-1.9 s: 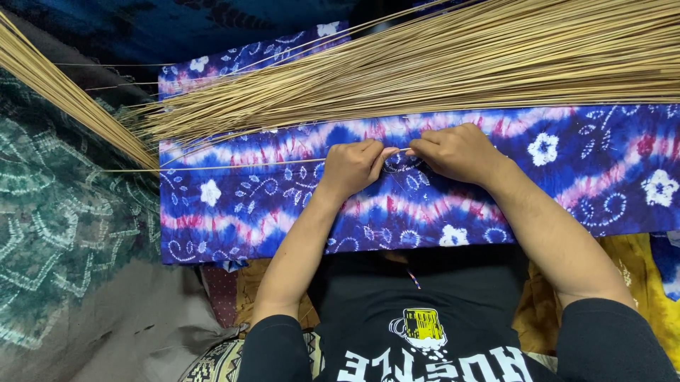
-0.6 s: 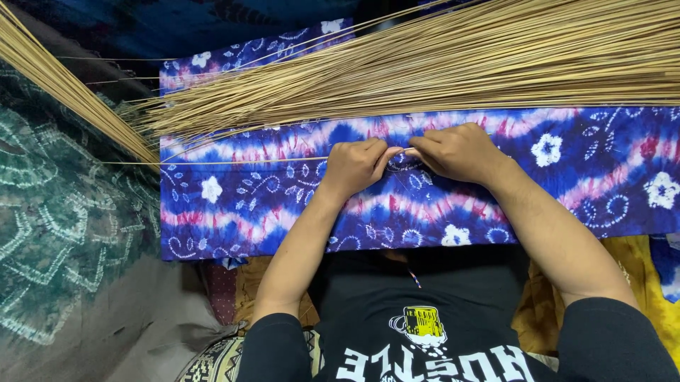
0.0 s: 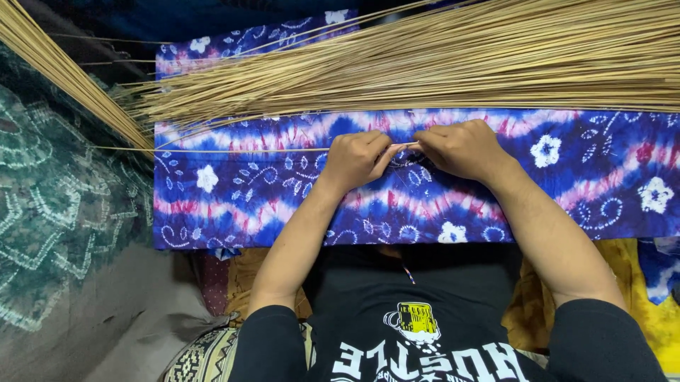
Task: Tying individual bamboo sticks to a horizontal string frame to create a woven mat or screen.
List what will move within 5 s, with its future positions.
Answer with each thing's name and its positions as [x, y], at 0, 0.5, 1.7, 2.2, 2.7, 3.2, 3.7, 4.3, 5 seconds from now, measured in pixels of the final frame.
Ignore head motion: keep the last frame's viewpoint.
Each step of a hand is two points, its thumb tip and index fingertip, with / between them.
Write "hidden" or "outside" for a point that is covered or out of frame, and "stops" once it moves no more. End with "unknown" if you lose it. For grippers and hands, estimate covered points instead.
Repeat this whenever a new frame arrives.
single thin bamboo stick: [301, 150] [302, 148] [319, 144] [339, 142] [362, 142] [367, 132] [416, 145] [402, 137] [405, 110]
left hand: [400, 147]/[384, 152] [393, 137]/[387, 139] [383, 133]/[377, 135] [379, 131]/[377, 133] [393, 137]/[388, 140] [380, 131]/[378, 134] [401, 147]/[399, 150] [389, 138]/[384, 141] [361, 120]/[357, 122]
right hand: [421, 142]/[422, 143] [429, 131]/[433, 126] [441, 117]/[441, 123] [457, 109]/[451, 113] [439, 127]/[434, 133] [467, 112]/[463, 118] [428, 142]/[424, 148] [437, 130]/[438, 135] [501, 81]/[500, 86]

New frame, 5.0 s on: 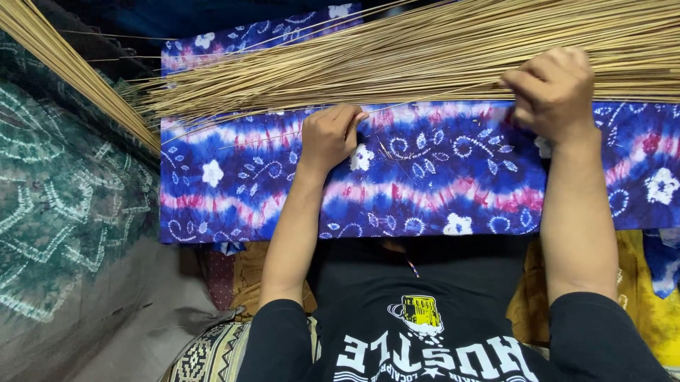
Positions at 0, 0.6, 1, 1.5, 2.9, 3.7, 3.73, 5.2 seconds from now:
single thin bamboo stick: [409, 103] [446, 118] [468, 123] [453, 118] [504, 110] [501, 106] [501, 106] [511, 95]
left hand: [365, 113]/[361, 116] [394, 130]/[392, 134] [403, 134]/[401, 137] [391, 127]/[391, 129] [397, 131]/[395, 135] [394, 130]/[392, 134] [393, 129]/[391, 133] [375, 114]/[371, 115]
right hand: [505, 73]/[505, 77] [459, 111]/[450, 117] [439, 126]/[428, 131] [451, 115]/[452, 118] [435, 120]/[435, 127] [434, 123]/[439, 121] [436, 122]/[441, 120] [500, 91]/[501, 91]

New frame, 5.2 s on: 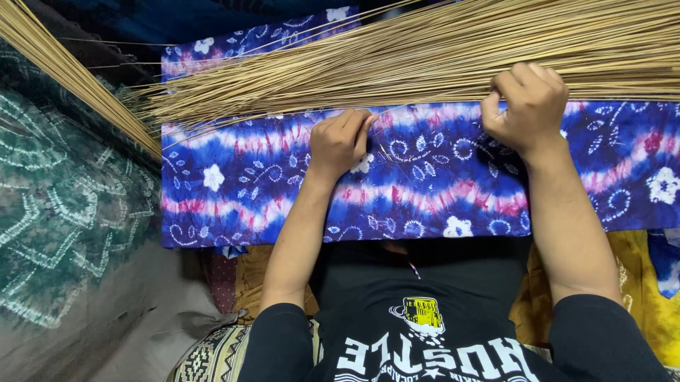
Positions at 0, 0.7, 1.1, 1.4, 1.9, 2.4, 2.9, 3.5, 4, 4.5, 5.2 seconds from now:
single thin bamboo stick: [510, 97] [536, 108] [541, 109] [535, 101] [535, 99] [540, 103] [545, 106] [542, 106] [539, 102] [540, 106] [528, 113]
left hand: [374, 117]/[370, 118] [391, 128]/[390, 128] [399, 132]/[399, 133] [385, 123]/[385, 126] [377, 120]/[377, 122] [390, 134]/[390, 135] [400, 140]/[400, 142] [381, 124]/[381, 126] [365, 114]/[366, 120] [378, 124]/[379, 130] [392, 131]/[398, 132]
right hand: [499, 92]/[500, 92] [454, 120]/[459, 117] [437, 125]/[445, 129] [465, 110]/[471, 108] [481, 95]/[484, 95] [454, 117]/[457, 114] [425, 135]/[431, 133] [444, 122]/[451, 125] [455, 114]/[463, 120] [447, 122]/[458, 130] [425, 129]/[439, 137]

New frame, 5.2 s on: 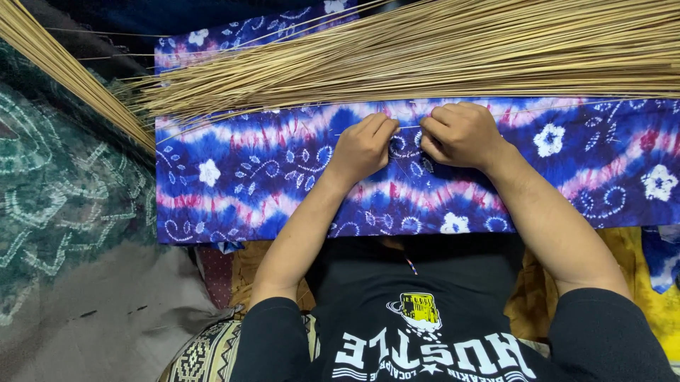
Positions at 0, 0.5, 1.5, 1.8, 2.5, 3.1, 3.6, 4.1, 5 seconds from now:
single thin bamboo stick: [526, 110] [513, 110] [485, 107] [468, 115] [448, 119] [411, 121] [373, 125] [341, 128] [314, 134]
left hand: [390, 127]/[396, 128] [394, 129]/[380, 134] [378, 124]/[365, 132] [385, 125]/[371, 132] [395, 126]/[380, 134] [380, 122]/[378, 136] [388, 123]/[381, 129] [371, 117]/[368, 128] [389, 126]/[369, 133]
right hand: [423, 126]/[437, 134] [435, 125]/[446, 130] [451, 116]/[455, 118] [445, 124]/[447, 124] [440, 126]/[442, 127] [440, 124]/[440, 123] [442, 121]/[444, 120] [451, 113]/[445, 112] [430, 113]/[440, 114]

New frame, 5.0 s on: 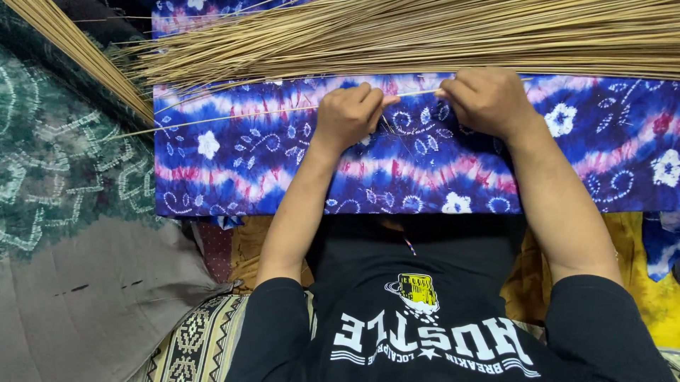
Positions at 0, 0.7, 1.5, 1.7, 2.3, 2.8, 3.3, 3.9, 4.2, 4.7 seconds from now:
single thin bamboo stick: [317, 107] [295, 105] [288, 110] [283, 111] [291, 110] [298, 110] [296, 110] [303, 112] stops
left hand: [395, 100]/[374, 108] [380, 95]/[359, 106] [394, 101]/[376, 108] [389, 100]/[370, 108] [396, 102]/[377, 107] [391, 100]/[372, 107] [395, 109]/[372, 116] stops
right hand: [438, 88]/[449, 89] [448, 86]/[454, 90] [437, 94]/[446, 100] [445, 91]/[454, 96] [438, 92]/[445, 95] [440, 92]/[447, 96] [436, 102]/[459, 108] [442, 97]/[471, 101] [437, 96]/[460, 98] [437, 96]/[461, 99]

